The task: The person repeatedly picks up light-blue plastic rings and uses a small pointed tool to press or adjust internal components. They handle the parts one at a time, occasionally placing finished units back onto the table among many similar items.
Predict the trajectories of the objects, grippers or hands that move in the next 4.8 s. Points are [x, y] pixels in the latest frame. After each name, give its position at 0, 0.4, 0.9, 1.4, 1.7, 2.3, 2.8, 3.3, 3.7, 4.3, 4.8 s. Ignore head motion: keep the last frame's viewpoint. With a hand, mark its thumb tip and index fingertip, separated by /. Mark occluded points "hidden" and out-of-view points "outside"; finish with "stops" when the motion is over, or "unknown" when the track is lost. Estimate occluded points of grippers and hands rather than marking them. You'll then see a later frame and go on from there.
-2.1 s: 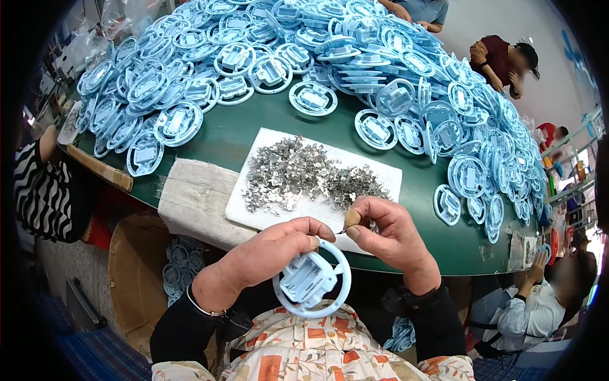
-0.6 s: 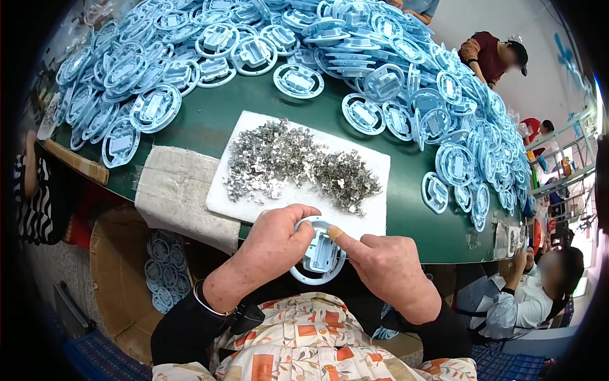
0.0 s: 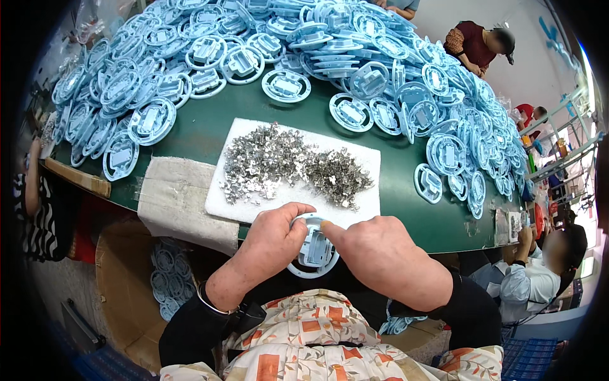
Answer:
light-blue plastic ring: [312, 246] [332, 255] [312, 236] [301, 250] [193, 284] hidden hidden hidden hidden hidden hidden
light-blue plastic ring: [351, 112] [351, 112] [351, 112] [351, 112] [351, 112] [351, 112] [348, 108] [342, 215] [325, 267] [301, 275] [297, 260]
small pointed metal tool: hidden [355, 215] [354, 215] [355, 209] [355, 206] hidden hidden [387, 197] [388, 219] [275, 198] [323, 222]
left hand: [300, 221]/[309, 214] [319, 235]/[329, 221] [323, 245]/[342, 228] [299, 240]/[331, 235] [189, 263]/[220, 260] [334, 139]/[329, 129] [342, 96]/[343, 104] [329, 197]/[337, 197] [320, 249]/[329, 246] [306, 255]/[315, 255] [303, 226]/[304, 228]
right hand: [346, 247]/[344, 237] [354, 227]/[346, 237] [336, 230]/[343, 221] [321, 245]/[326, 231] [341, 233]/[339, 221] [380, 218]/[376, 218] [383, 216]/[376, 215] [373, 212]/[363, 208] [372, 226]/[363, 229] [284, 201]/[286, 193] [315, 228]/[315, 218]

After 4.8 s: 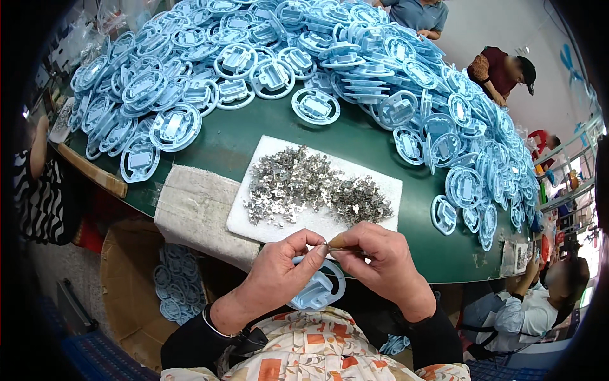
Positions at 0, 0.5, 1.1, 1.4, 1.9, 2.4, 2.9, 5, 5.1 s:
light-blue plastic ring: [315, 284] [328, 284] [330, 265] [331, 262] [334, 263] [330, 264] [343, 267] [352, 254] [357, 254]
small pointed metal tool: [344, 251] [367, 244] [364, 259] [363, 258] hidden hidden hidden hidden hidden
tiny metal contact clip: [325, 244] [351, 258] hidden hidden hidden hidden hidden hidden hidden
left hand: [324, 252]/[324, 252] [346, 259]/[339, 259] [331, 234]/[337, 234] [335, 234]/[336, 231] [339, 237]/[338, 231] [335, 233]/[335, 229] [340, 243]/[347, 234] [348, 251]/[358, 237] [347, 251]/[356, 236]
right hand: [336, 256]/[338, 246] [357, 258]/[358, 259] [359, 261]/[361, 256] [358, 259]/[361, 254] [367, 257]/[365, 243] [357, 272]/[349, 250] [365, 255]/[358, 254] [358, 293]/[371, 267] [366, 291]/[376, 267]

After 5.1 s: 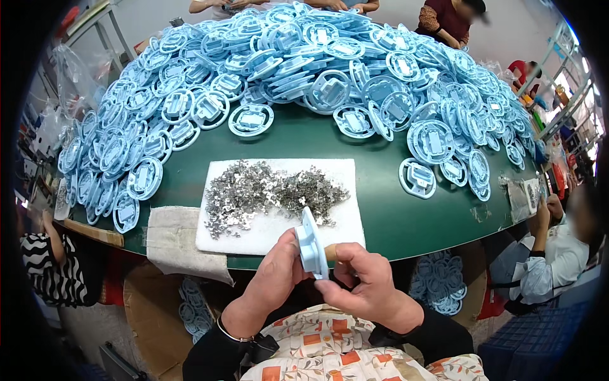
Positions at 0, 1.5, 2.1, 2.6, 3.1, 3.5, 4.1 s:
light-blue plastic ring: [311, 245] [332, 280] [337, 276] [333, 254] stops
small pointed metal tool: hidden [353, 232] [364, 214] [367, 244] [355, 248] [355, 243] [357, 230]
tiny metal contact clip: hidden [340, 229] [354, 238] hidden hidden hidden hidden
left hand: [303, 244]/[316, 227] [336, 233]/[342, 245] [349, 243]/[345, 241] [333, 249]/[327, 227] stops
right hand: [324, 280]/[325, 254] [355, 233]/[355, 225] [358, 239]/[355, 241] [372, 249]/[377, 245] [356, 248]/[361, 244] [357, 249]/[359, 242] [351, 244]/[356, 238]

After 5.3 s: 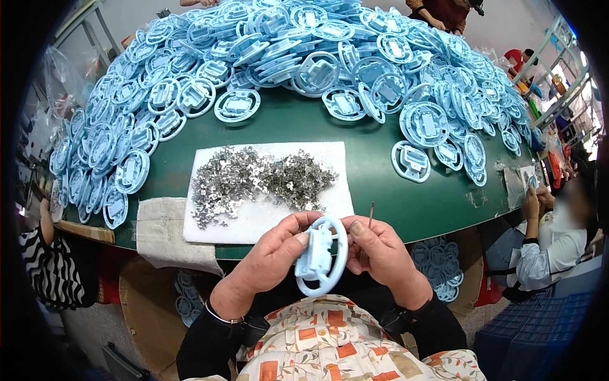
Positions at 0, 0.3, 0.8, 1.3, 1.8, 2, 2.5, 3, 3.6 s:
light-blue plastic ring: [322, 256] [291, 245] [311, 271] [253, 290] [258, 287] [267, 283] [292, 249] stops
small pointed metal tool: [371, 215] [363, 216] [351, 217] [230, 226] [263, 244] [286, 234] [314, 235] [291, 237] hidden
tiny metal contact clip: hidden hidden hidden hidden [251, 240] [265, 239] hidden hidden hidden
left hand: [306, 234]/[321, 219] [287, 224]/[317, 223] [289, 249]/[307, 233] [239, 278]/[249, 255] [248, 244]/[260, 244] [260, 247]/[268, 244] [278, 226]/[285, 217] stops
right hand: [349, 227]/[333, 232] [317, 235]/[321, 215] [320, 236]/[317, 221] [237, 230]/[238, 222] [258, 243]/[254, 236] [270, 243]/[270, 235] [310, 241]/[315, 235] [302, 241]/[305, 236] [319, 252]/[296, 230]

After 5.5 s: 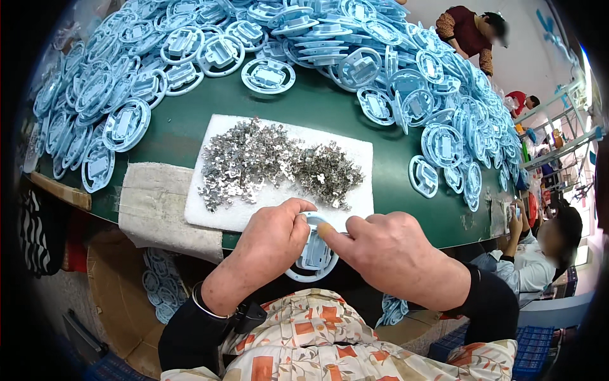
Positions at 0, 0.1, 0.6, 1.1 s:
light-blue plastic ring: [310, 248] [313, 247] [343, 265] [318, 256]
small pointed metal tool: hidden [338, 233] [364, 225] [360, 232]
left hand: [301, 216]/[305, 210] [301, 216]/[308, 210] [324, 250]/[337, 219] [320, 252]/[341, 235]
right hand: [353, 249]/[351, 241] [357, 247]/[352, 224] [366, 236]/[349, 228] [338, 250]/[338, 234]

